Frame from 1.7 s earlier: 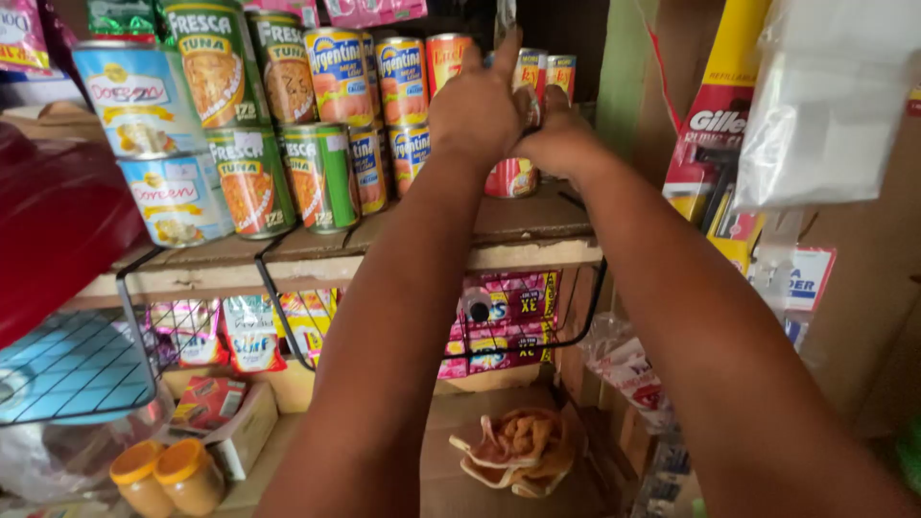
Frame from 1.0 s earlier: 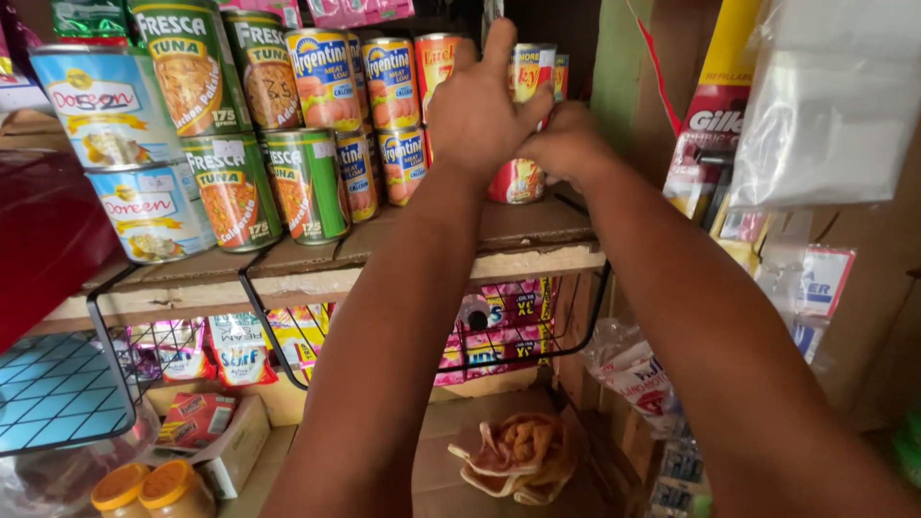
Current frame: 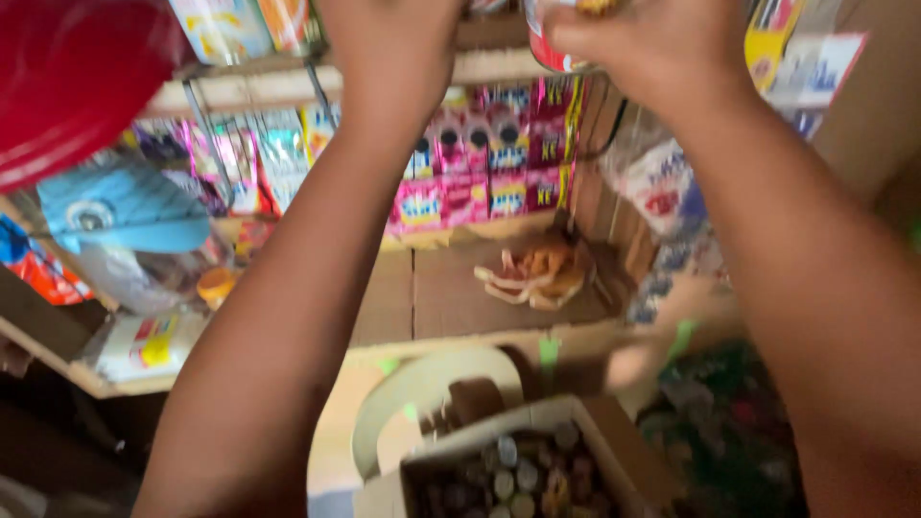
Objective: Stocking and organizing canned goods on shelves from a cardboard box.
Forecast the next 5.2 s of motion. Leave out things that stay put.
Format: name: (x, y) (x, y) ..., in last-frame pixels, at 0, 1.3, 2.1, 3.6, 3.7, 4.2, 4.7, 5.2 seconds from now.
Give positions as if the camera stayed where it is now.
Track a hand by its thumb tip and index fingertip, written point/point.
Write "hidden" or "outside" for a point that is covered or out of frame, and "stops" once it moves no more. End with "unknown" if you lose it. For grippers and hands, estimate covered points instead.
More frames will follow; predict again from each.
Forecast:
red Lucky 7 can: (558, 36) outside outside hidden hidden hidden hidden hidden
green Fresca tuna can: (292, 23) (292, 23) (292, 23) (292, 23) (292, 23) outside outside outside
left hand: outside/(440, 19) outside/(438, 507) outside outside outside outside outside outside
right hand: (566, 35)/outside outside/(511, 495) outside/(484, 517) outside outside outside outside outside

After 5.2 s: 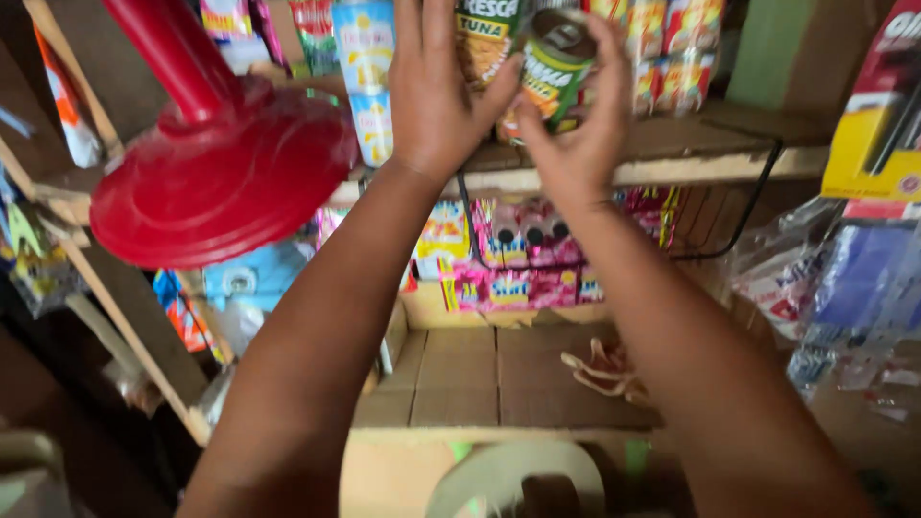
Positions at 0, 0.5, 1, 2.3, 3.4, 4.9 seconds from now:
green Fresca tuna can: (489, 37) (498, 320) outside outside stops
green Fresca tuna can: (551, 72) (557, 335) outside outside hidden hidden
green Fresca tuna can: (450, 140) (450, 140) (450, 140) (450, 140) (450, 140) (432, 94)
stack of two light blue Doreen milk cans: (368, 83) (368, 83) (368, 83) (368, 83) (368, 83) (358, 67)
left hand: (511, 60)/outside (521, 362)/(452, 290) outside/(517, 517) outside (460, 203)/(452, 181) (399, 70)/(294, 6)
right hand: (524, 101)/(601, 29) (539, 369)/(579, 305) outside/(572, 515) outside (456, 192)/(456, 161) (410, 105)/(455, 38)

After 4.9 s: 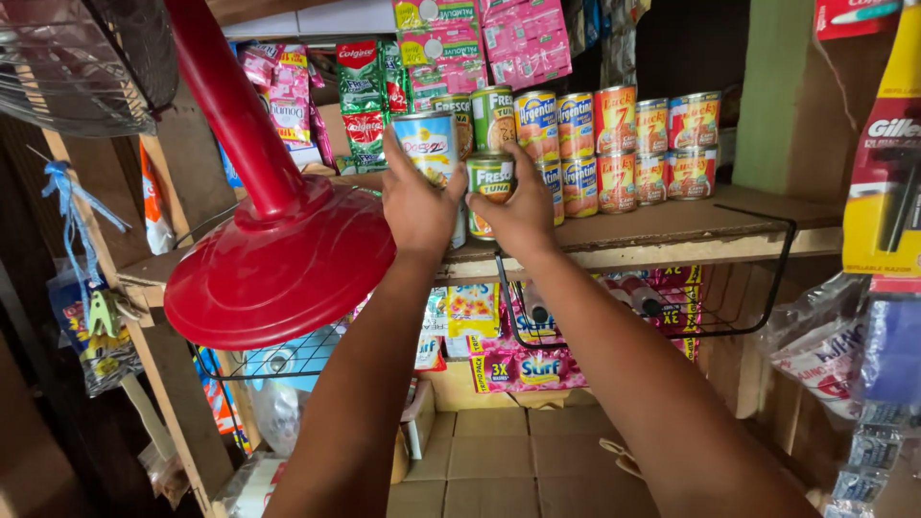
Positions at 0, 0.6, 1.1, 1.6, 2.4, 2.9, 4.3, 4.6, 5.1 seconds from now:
green Fresca tuna can: (491, 190) (556, 178) (670, 450) outside outside outside hidden hidden hidden
stack of two light blue Doreen milk cans: (430, 173) (482, 171) (589, 438) outside outside outside hidden hidden hidden
stack of two Fresca tuna cans: (458, 137) (458, 137) (458, 137) (458, 137) (458, 137) (458, 137) (458, 137) (443, 152) (451, 172)
left hand: (462, 172)/(379, 128) (522, 171)/(407, 93) (623, 477)/(522, 389) outside outside outside (543, 240)/(533, 212) (477, 166)/(441, 126) (470, 157)/(411, 111)
right hand: (470, 199)/(509, 144) (541, 185)/(565, 113) (646, 466)/(637, 391) outside outside outside (569, 228)/(568, 206) (537, 157)/(559, 132) (516, 170)/(565, 133)

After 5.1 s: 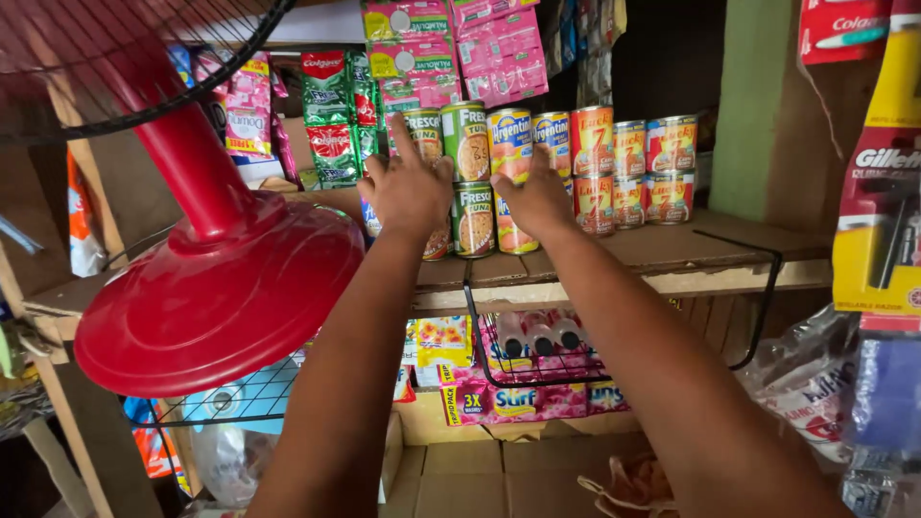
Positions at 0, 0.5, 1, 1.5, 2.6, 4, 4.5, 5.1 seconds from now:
stack of two Fresca tuna cans: (427, 178) (432, 166) (436, 164) (447, 149) outside outside outside hidden
stack of two yellow Argentina meat loaf cans: (514, 180) (512, 170) (513, 166) (540, 144) outside outside outside hidden
left hand: (448, 164)/(389, 116) (450, 156)/(391, 102) (459, 155)/(400, 103) (473, 137)/(397, 83) outside outside outside outside/(570, 499)
right hand: (494, 179)/(544, 144) (495, 166)/(544, 135) (488, 169)/(540, 134) (525, 141)/(569, 119) outside outside outside (580, 513)/(566, 511)

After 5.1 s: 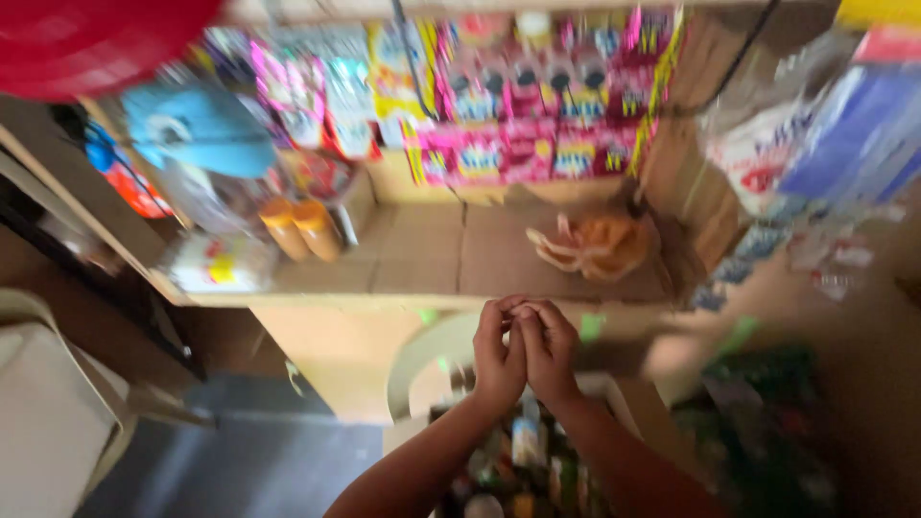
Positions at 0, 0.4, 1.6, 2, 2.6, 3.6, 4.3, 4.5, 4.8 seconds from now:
blue can with yellow band: outside outside outside outside outside (550, 411) (552, 435) (548, 431) (555, 407)
stack of two Fresca tuna cans: outside outside outside outside outside (596, 418) (586, 452) (587, 445) (591, 432)
left hand: (520, 316)/(521, 300) (459, 121)/(464, 54) outside outside outside (562, 421)/(535, 372) (564, 431)/(526, 411) (560, 426)/(522, 402) (569, 426)/(551, 395)
right hand: (528, 312)/(515, 309) (471, 89)/(470, 76) outside outside outside (588, 437)/(603, 427) (576, 437)/(596, 430) (574, 435)/(597, 424) (575, 444)/(589, 410)

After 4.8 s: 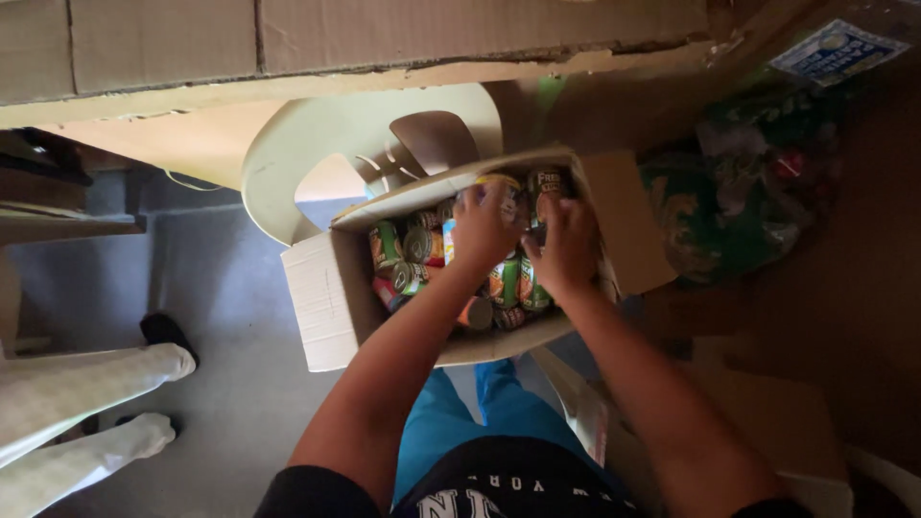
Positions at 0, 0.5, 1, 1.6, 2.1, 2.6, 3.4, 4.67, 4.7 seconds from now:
stack of two Fresca tuna cans: (543, 237) (543, 218) hidden hidden hidden hidden hidden hidden hidden
left hand: (520, 220)/(497, 180) (511, 251)/(514, 206) (477, 212)/(470, 174) unknown
right hand: (526, 241)/(546, 198) (519, 254)/(525, 211) (474, 227)/(468, 189) unknown

